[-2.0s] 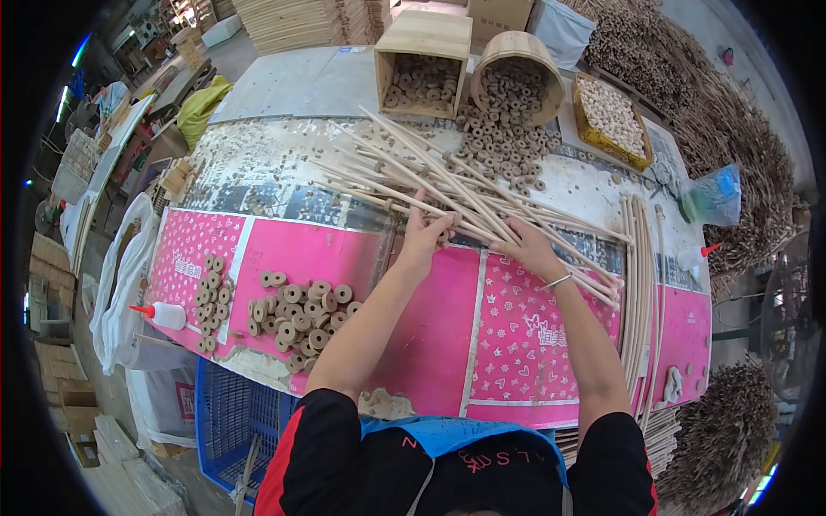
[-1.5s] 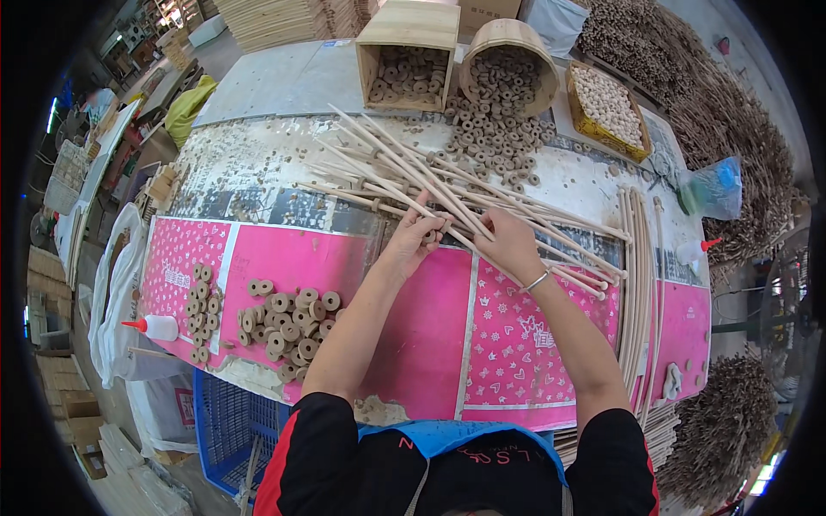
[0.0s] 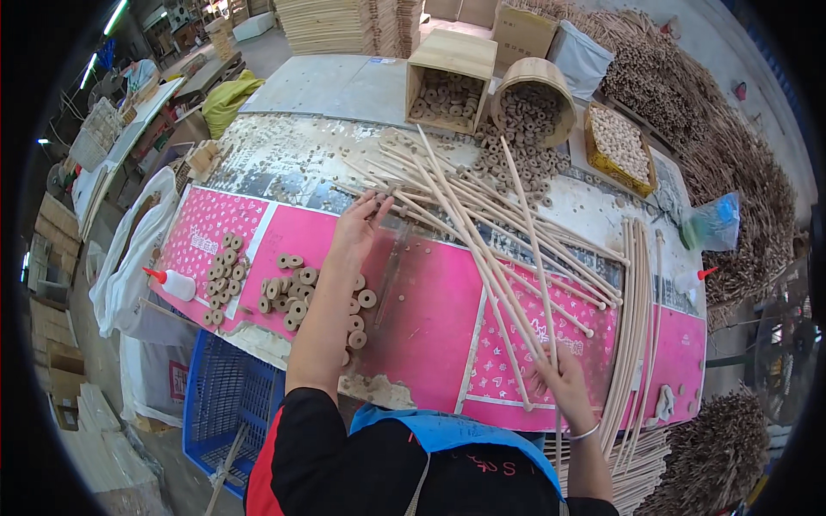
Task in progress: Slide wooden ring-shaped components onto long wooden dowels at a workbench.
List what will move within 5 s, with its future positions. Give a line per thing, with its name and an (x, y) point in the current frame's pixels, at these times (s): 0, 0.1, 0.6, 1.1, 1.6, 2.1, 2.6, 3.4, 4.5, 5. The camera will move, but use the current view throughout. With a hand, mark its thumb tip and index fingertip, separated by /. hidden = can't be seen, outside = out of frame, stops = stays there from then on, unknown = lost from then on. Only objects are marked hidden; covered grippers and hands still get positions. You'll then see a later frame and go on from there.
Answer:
small bunch of wooden dowels: (510, 286) (504, 297) (485, 315) (492, 322) (501, 292) (484, 336) (481, 338) (481, 336) (452, 361) (453, 323)
left hand: (371, 197)/(375, 191) (372, 197)/(376, 190) (372, 187)/(379, 191) (374, 194)/(379, 193) (472, 250)/(475, 254) (381, 207)/(394, 191) (390, 213)/(402, 192) (413, 224)/(427, 221) (392, 203)/(380, 176) (430, 246)/(416, 207)
right hand: (540, 361)/(538, 351) (532, 373)/(532, 367) (524, 386)/(526, 381) (529, 386)/(531, 381) (514, 341)/(515, 334) (522, 402)/(517, 391) (520, 403)/(512, 397) (515, 390)/(508, 384) (499, 417)/(487, 412) (484, 375)/(473, 377)

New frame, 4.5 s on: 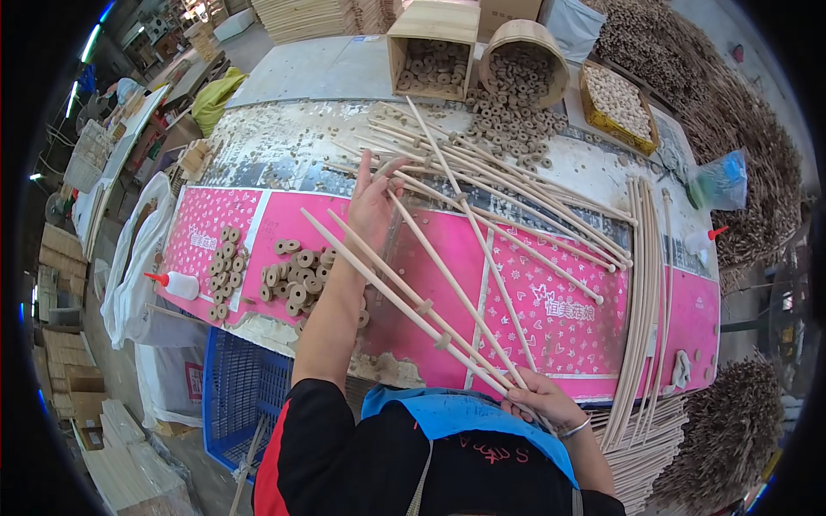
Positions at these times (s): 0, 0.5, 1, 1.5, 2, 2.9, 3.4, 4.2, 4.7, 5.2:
small bunch of wooden dowels: (458, 333) (456, 293) (491, 258) (531, 225) hidden hidden hidden hidden hidden hidden
pile of wooden dowels with rings: (493, 184) (493, 184) (493, 184) (493, 184) (511, 199) (506, 177) stops
bundle of long wooden dowels: (644, 299) (644, 299) (644, 299) (644, 299) (644, 299) (639, 307) (641, 311) (638, 324) (648, 316) (741, 302)
left hand: (383, 176)/(370, 151) (425, 215)/(408, 177) (418, 241)/(412, 223) (458, 253)/(467, 218) (487, 215)/(517, 175) (486, 183)/(502, 150) (491, 185)/(507, 152) (491, 186)/(507, 154) (491, 191)/(507, 157) (506, 202)/(520, 156)
right hand: (511, 389)/(498, 384) (491, 346)/(480, 349) (494, 276)/(498, 251) (529, 231)/(522, 205) (581, 229)/(597, 202) (648, 302)/(652, 310) (647, 303)/(652, 308) (624, 305)/(641, 304) (635, 311)/(650, 308) (727, 293)/(735, 285)

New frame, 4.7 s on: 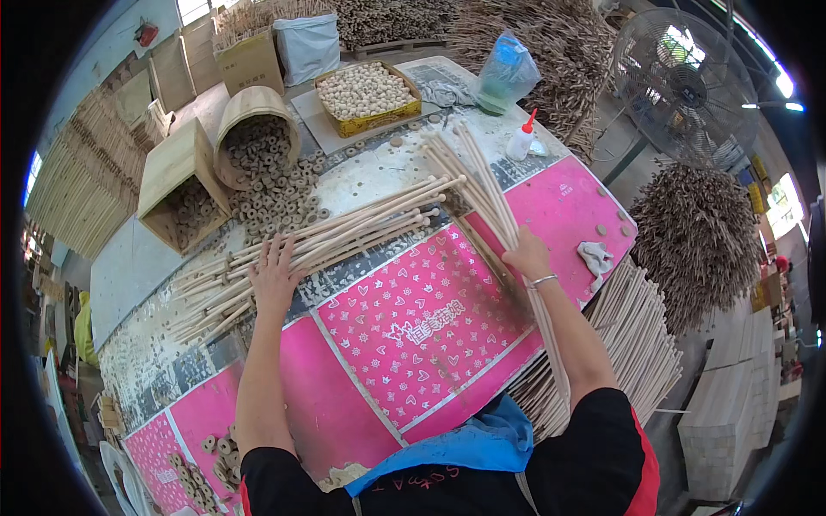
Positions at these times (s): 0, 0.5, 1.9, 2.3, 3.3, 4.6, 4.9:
bundle of long wooden dowels: (519, 252) (584, 190) (359, 369) (361, 365) (361, 359) (370, 385) (370, 385)
fanned bunch of wooden dowels: hidden hidden hidden hidden (369, 316) (458, 216) (475, 256)
left hand: (302, 274)/(291, 236) (318, 276)/(297, 230) (292, 386)/(308, 363) (303, 379)/(300, 341) (377, 377)/(374, 355) (266, 230)/(249, 212) (279, 226)/(267, 214)
right hand: (507, 254)/(519, 238) (567, 186)/(572, 166) (427, 411)/(403, 360) (432, 370)/(419, 348) (426, 342)/(433, 333) (507, 288)/(501, 275) (489, 305)/(484, 305)

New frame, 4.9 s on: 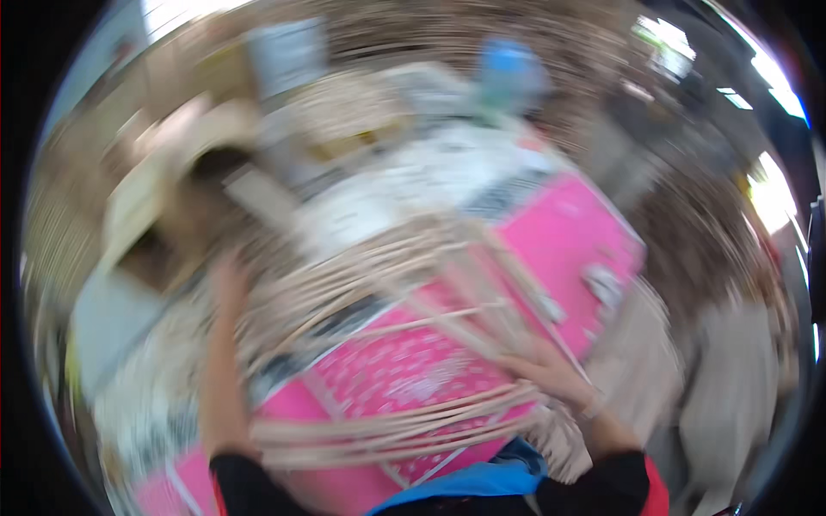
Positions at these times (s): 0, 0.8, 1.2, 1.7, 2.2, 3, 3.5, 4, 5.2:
fanned bunch of wooden dowels: (484, 303) (470, 294) (428, 288) (411, 293) (397, 318) (407, 332) (364, 306) (388, 375) (364, 387)
handful of wooden rings: hidden hidden (220, 273) (216, 269) (208, 288) (202, 313) (260, 321) (173, 341) (210, 353)
left hand: (258, 262)/(244, 247) (242, 234)/(234, 230) (198, 254)/(211, 243) (205, 257)/(203, 247) (195, 271)/(199, 258) (184, 290)/(198, 279) (232, 296)/(252, 298) (169, 335)/(162, 320) (189, 339)/(193, 312)
right hand: (502, 359)/(495, 356) (513, 368)/(507, 359) (495, 361)/(489, 349) (487, 365)/(481, 352) (486, 376)/(479, 364) (500, 387)/(495, 368) (437, 371)/(433, 355) (481, 419)/(473, 405) (456, 417)/(447, 405)

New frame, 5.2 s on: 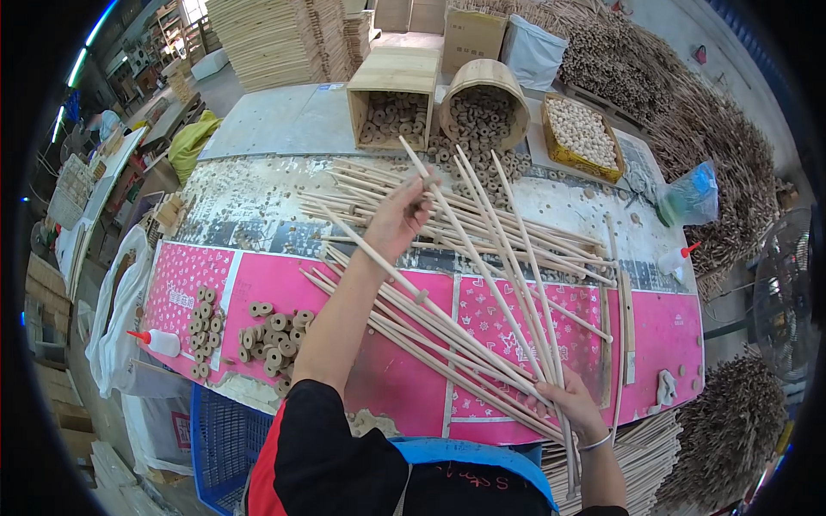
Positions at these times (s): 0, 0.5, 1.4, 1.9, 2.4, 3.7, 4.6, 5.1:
fanned bunch of wooden dowels: (514, 310) (497, 319) (464, 346) (481, 322) (473, 337) (487, 318) (463, 281) (463, 282)
handful of wooden rings: (418, 203) (390, 204) (381, 204) (442, 258) (365, 191) (463, 260) (368, 89) (370, 99)
left hand: (418, 180)/(430, 170) (385, 180)/(401, 177) (379, 180)/(396, 177) (454, 238)/(462, 245) (364, 191)/(371, 174) (456, 256)/(474, 247) (369, 73)/(362, 54) (369, 84)/(364, 63)
right hand: (539, 384)/(534, 375) (534, 403)/(527, 390) (513, 429)/(505, 408) (514, 402)/(506, 382) (520, 417)/(514, 398) (516, 397)/(511, 382) (506, 382)/(517, 372) (505, 384)/(515, 372)

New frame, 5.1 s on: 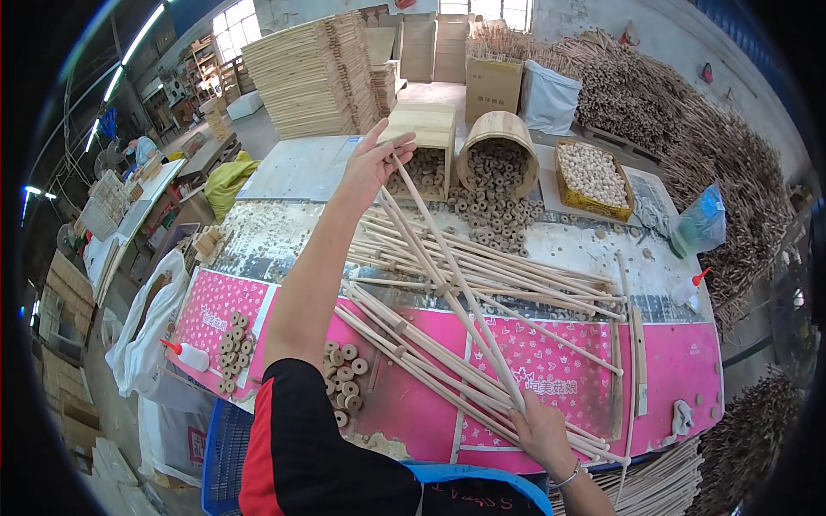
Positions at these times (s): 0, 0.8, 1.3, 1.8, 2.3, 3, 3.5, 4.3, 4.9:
fanned bunch of wooden dowels: (471, 317) (481, 315) (478, 304) (485, 232) (487, 264) hidden hidden hidden hidden
left hand: (390, 142)/(385, 121) (397, 158)/(367, 107) (393, 159)/(363, 143) (434, 184)/(431, 145) (432, 292)/(466, 269) (402, 269)/(394, 250) (335, 312)/(342, 300) (362, 260)/(376, 251) (352, 261)/(367, 250)
right hand: (512, 414)/(521, 403) (516, 391)/(524, 385) (512, 379)/(522, 375) (529, 284)/(532, 274) (511, 286)/(511, 258) (500, 432)/(510, 406) (508, 431)/(515, 420) (499, 465)/(495, 452) (513, 466)/(511, 455)

